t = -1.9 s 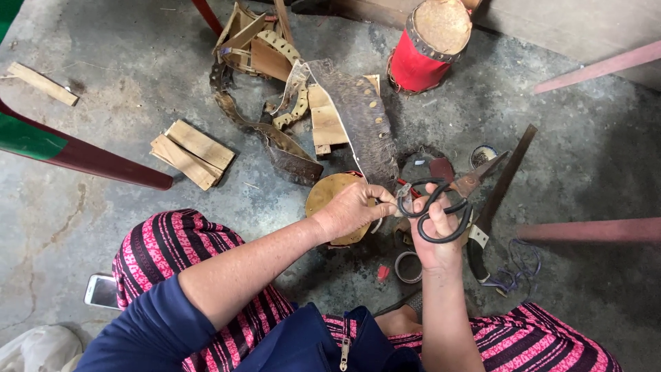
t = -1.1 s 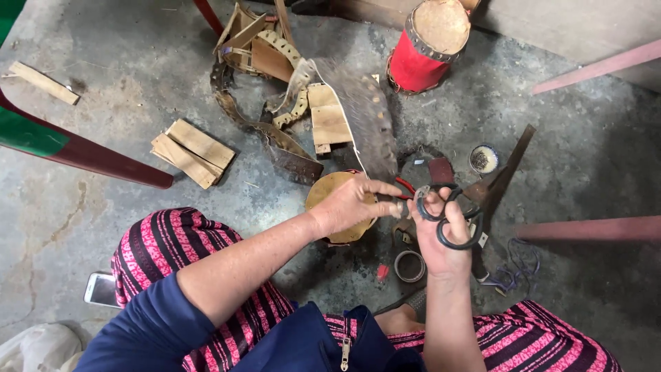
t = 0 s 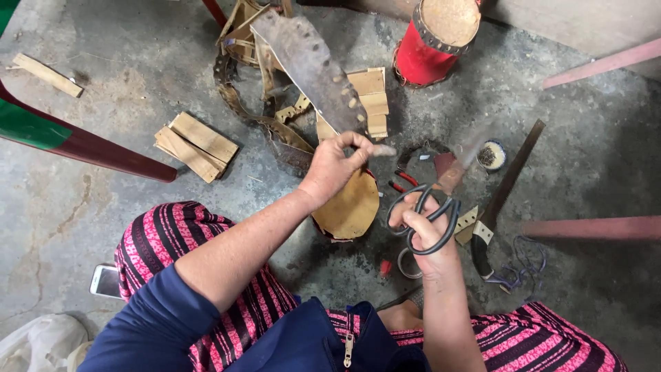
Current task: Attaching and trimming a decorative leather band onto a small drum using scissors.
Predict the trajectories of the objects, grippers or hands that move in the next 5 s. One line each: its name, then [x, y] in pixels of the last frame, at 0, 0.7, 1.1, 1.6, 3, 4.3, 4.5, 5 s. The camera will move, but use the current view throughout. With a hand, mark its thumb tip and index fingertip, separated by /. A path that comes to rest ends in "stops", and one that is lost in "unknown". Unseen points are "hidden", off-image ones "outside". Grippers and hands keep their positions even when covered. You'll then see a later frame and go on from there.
large scissors with black and blue loop handles: [442, 189] [423, 189] [396, 182] [379, 173] [349, 120] [375, 194] [356, 204] [350, 214]
wide grey-brown leather strip with punched holes: [315, 74] [369, 106] [366, 103] [365, 95] [320, 53] [292, 53] [284, 52] [291, 58]
left hand: [373, 156]/[373, 154] [389, 203]/[386, 198] [402, 201]/[392, 197] [387, 182]/[378, 188] [359, 127]/[364, 139] [306, 121]/[307, 101] [304, 118]/[303, 96] [304, 111]/[304, 89]
right hand: [406, 213]/[409, 197] [393, 203]/[408, 197] [395, 200]/[407, 198] [375, 214]/[395, 185] [610, 239]/[630, 214] [375, 226]/[363, 207] [357, 234]/[345, 219] [351, 250]/[340, 226]

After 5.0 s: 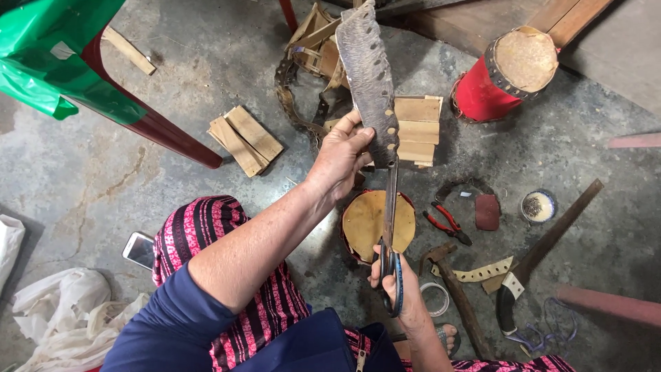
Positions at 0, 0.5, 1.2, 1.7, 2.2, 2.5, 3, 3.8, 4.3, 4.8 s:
wide grey-brown leather strip with punched holes: [370, 81] [379, 86] [387, 92] [398, 97] [397, 93] [398, 95] [399, 96] [402, 99] [382, 99] [388, 100]
left hand: [370, 132]/[374, 111] [379, 139]/[386, 123] [389, 151]/[394, 138] [395, 158]/[402, 142] [396, 158]/[403, 145] [396, 157]/[403, 146] [399, 161]/[406, 148] [402, 164]/[409, 151] [393, 160]/[393, 152] [394, 152]/[394, 147]
right hand: [386, 277]/[375, 248] [382, 277]/[380, 246] [394, 279]/[380, 242] [388, 272]/[381, 241] [390, 271]/[381, 241] [389, 267]/[382, 240] [379, 268]/[385, 245] [386, 264]/[381, 246] [423, 258]/[371, 247] [430, 268]/[378, 241]

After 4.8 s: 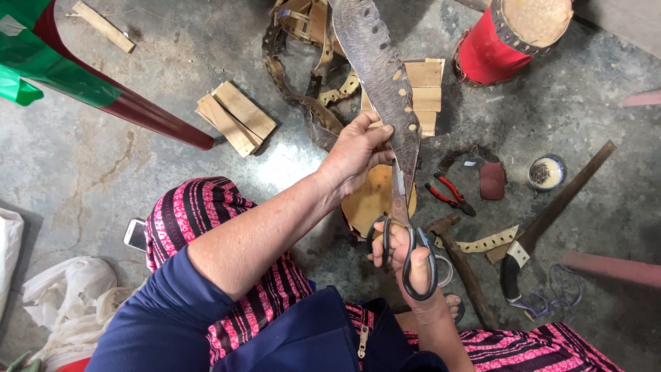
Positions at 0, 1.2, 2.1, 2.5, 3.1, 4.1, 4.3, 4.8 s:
wide grey-brown leather strip with punched holes: [381, 68] [386, 70] [391, 70] [394, 68] [394, 67] [405, 69] [413, 70] [410, 71]
left hand: [390, 127]/[390, 121] [392, 125]/[392, 119] [394, 131]/[396, 121] [395, 130]/[398, 117] [392, 129]/[397, 114] [396, 155]/[399, 126] [400, 162]/[401, 133] [402, 162]/[402, 134]
right hand: [432, 250]/[377, 222] [424, 251]/[386, 219] [390, 247]/[387, 226] [388, 246]/[386, 230] [389, 246]/[388, 236] [394, 232]/[376, 235] [397, 230]/[381, 231] [398, 231]/[387, 235]

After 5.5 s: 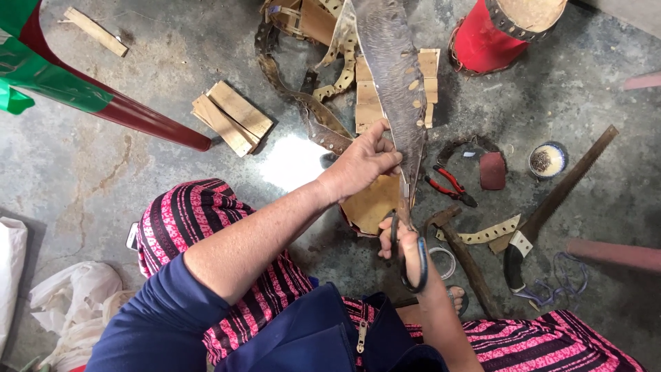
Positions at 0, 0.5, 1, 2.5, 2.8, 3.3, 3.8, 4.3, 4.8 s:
large scissors with black and blue loop handles: [404, 212] [403, 211] [403, 212] [400, 206] [403, 206] [393, 203] [394, 204] [386, 200] [382, 198]
wide grey-brown leather strip with punched holes: [395, 68] [403, 67] [403, 66] [376, 65] [367, 65] [371, 64] [358, 67] [370, 62] [373, 66]
left hand: [399, 155]/[400, 130] [396, 158]/[403, 132] [395, 159]/[401, 128] [394, 174]/[386, 180] [396, 172]/[390, 180] [387, 155]/[381, 160] [378, 144]/[383, 158] [382, 159]/[377, 176] [382, 157]/[381, 171]
right hand: [415, 230]/[383, 225] [411, 231]/[382, 232] [403, 230]/[385, 237] [399, 225]/[382, 228] [401, 224]/[389, 230] [404, 230]/[380, 218] [408, 233]/[380, 220] [389, 223]/[377, 220] [378, 223]/[373, 215]

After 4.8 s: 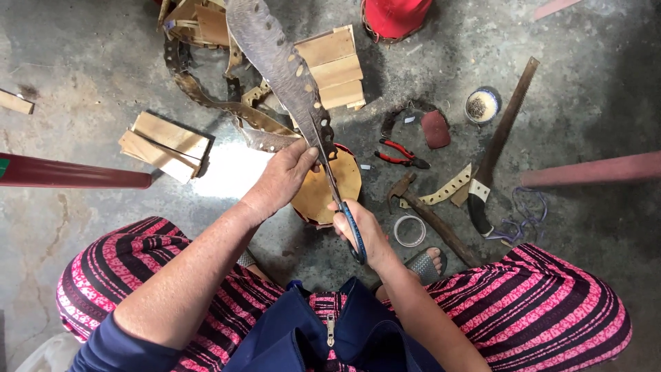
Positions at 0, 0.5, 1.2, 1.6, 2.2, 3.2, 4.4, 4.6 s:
large scissors with black and blue loop handles: [334, 190] [336, 193] [347, 197] [356, 202] [355, 204] [357, 194] [416, 171] [391, 173]
wide grey-brown leather strip with punched holes: [281, 66] [275, 63] [270, 65] [270, 71] [286, 77] [269, 71] [339, 93] [310, 104]
left hand: [316, 151]/[320, 165] [319, 157]/[319, 171] [323, 160]/[327, 169] [314, 151]/[316, 166] [324, 155]/[328, 174] [320, 151]/[325, 166] [353, 191]/[350, 174] [337, 203]/[333, 180]
right hand: [334, 215]/[331, 209] [330, 223]/[334, 217] [341, 222]/[344, 220] [350, 229]/[352, 223] [356, 219]/[340, 222] [364, 220]/[347, 209] [385, 196]/[387, 185] [362, 204]/[369, 191]

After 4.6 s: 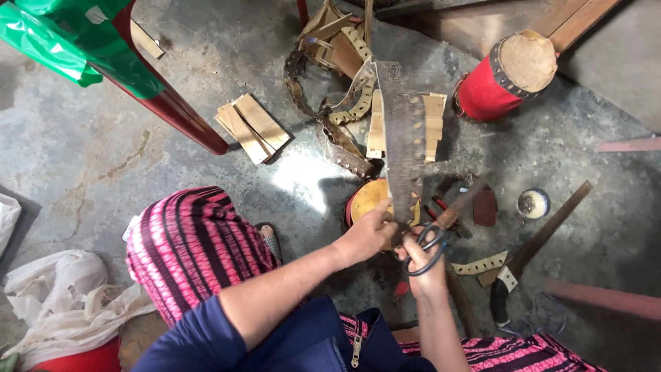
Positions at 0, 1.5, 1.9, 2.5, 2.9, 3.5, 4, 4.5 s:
large scissors with black and blue loop handles: [443, 224] [394, 285] [395, 285] [394, 274] [391, 259] stops
wide grey-brown leather strip with punched holes: [403, 137] [362, 124] [357, 126] [375, 124] [380, 126] [376, 129] [374, 129] [382, 133]
left hand: [399, 230]/[399, 209] [368, 199]/[371, 205] [369, 199]/[371, 205] [378, 206]/[377, 197] [381, 210]/[381, 191] [380, 210]/[376, 189] [384, 215]/[381, 190] [385, 230]/[380, 188]
right hand: [405, 240]/[415, 231] [406, 310]/[384, 306] [405, 310]/[386, 307] [409, 295]/[379, 293] [397, 276]/[375, 274] [390, 271]/[375, 281] [390, 270]/[378, 274] [390, 277]/[379, 268]

